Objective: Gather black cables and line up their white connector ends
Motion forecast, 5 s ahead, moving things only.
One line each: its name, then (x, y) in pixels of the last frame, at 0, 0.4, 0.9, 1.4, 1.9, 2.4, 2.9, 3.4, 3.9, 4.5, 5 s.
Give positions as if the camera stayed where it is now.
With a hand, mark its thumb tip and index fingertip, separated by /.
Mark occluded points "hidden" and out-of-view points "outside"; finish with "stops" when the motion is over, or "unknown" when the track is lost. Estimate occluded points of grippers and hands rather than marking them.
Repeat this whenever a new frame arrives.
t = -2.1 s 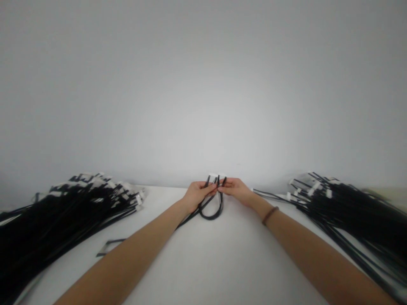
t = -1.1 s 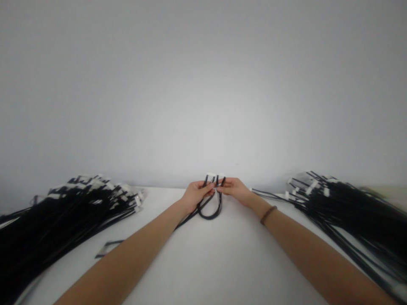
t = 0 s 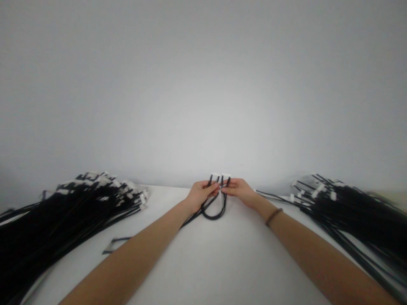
black cable with white connectors: (214, 218) (213, 218) (212, 218) (218, 225) stops
left hand: (219, 185)/(220, 185) (219, 184)/(219, 185) (217, 181)/(218, 184) (215, 181)/(220, 187) (215, 180)/(222, 186) (217, 181)/(220, 196) (218, 182)/(216, 198) (213, 179)/(217, 191) (216, 184)/(219, 184) stops

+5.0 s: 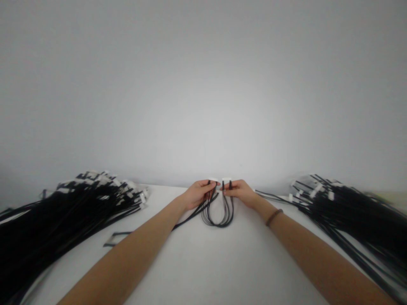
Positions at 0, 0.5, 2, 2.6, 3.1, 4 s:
left hand: (216, 184)/(220, 184) (217, 185)/(220, 186) (217, 184)/(219, 187) (219, 186)/(220, 190) (216, 175)/(218, 178) (220, 177)/(224, 185)
right hand: (225, 194)/(221, 189) (224, 196)/(219, 190) (224, 195)/(219, 189) (224, 196)/(219, 190) (223, 193)/(220, 188) (223, 186)/(223, 183)

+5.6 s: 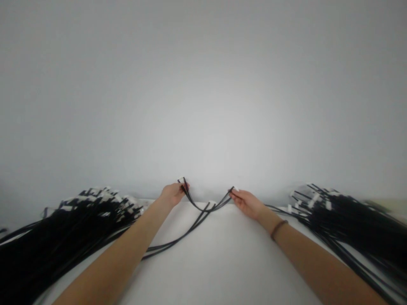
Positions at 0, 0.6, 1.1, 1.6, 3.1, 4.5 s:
black cable with white connectors: (205, 211) (217, 216) (224, 229) (223, 230) (223, 229) (226, 233)
left hand: (184, 185)/(183, 181) (204, 188)/(205, 186) (217, 205)/(218, 200) (217, 208)/(218, 202) (218, 207)/(217, 198) (217, 211)/(219, 203)
right hand: (233, 192)/(231, 192) (232, 192)/(227, 190) (225, 202)/(222, 197) (223, 204)/(221, 200) stops

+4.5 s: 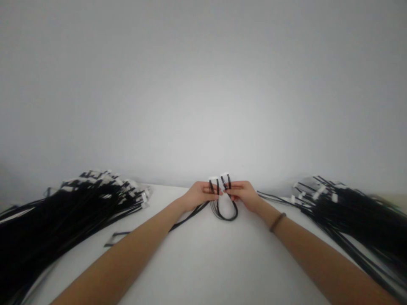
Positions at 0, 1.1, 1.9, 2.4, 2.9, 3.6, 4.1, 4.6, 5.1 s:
black cable with white connectors: (226, 219) (223, 232) (221, 228) (222, 228) (222, 228) (235, 238) (229, 250) (223, 254) (224, 257)
left hand: (219, 198)/(220, 191) (218, 190)/(222, 195) (216, 188)/(220, 190) (215, 193)/(218, 189) (215, 193)/(218, 190) (213, 207)/(229, 194) (220, 189)/(217, 189) (219, 191)/(221, 193) (221, 193)/(221, 195)

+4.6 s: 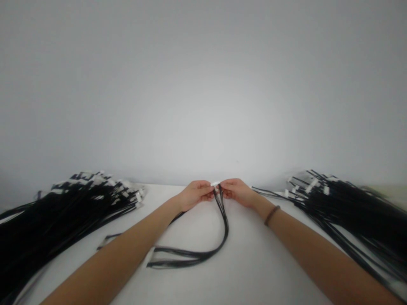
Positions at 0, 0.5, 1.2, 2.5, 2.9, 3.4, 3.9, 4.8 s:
black cable with white connectors: (218, 249) (218, 252) (217, 253) (213, 256) (213, 257) (213, 251) (227, 252) (218, 251)
right hand: (222, 185)/(218, 189) (221, 186)/(221, 190) (221, 194)/(221, 193) (219, 193)/(212, 187) (218, 195)/(212, 188) (218, 193)/(213, 186) (220, 196)/(214, 189) (217, 201)/(210, 189)

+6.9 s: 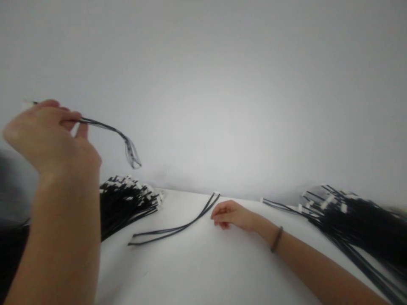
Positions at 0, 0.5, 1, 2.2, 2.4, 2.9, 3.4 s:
black cable with white connectors: (180, 229) (180, 229) (180, 229) (230, 199) (230, 195) (231, 196) (233, 214)
right hand: (216, 220)/(213, 219) (217, 224)/(213, 223) (217, 220)/(215, 219) (263, 178)/(257, 181) (256, 178)/(250, 181) (247, 182)/(245, 183) (235, 187)/(232, 202)

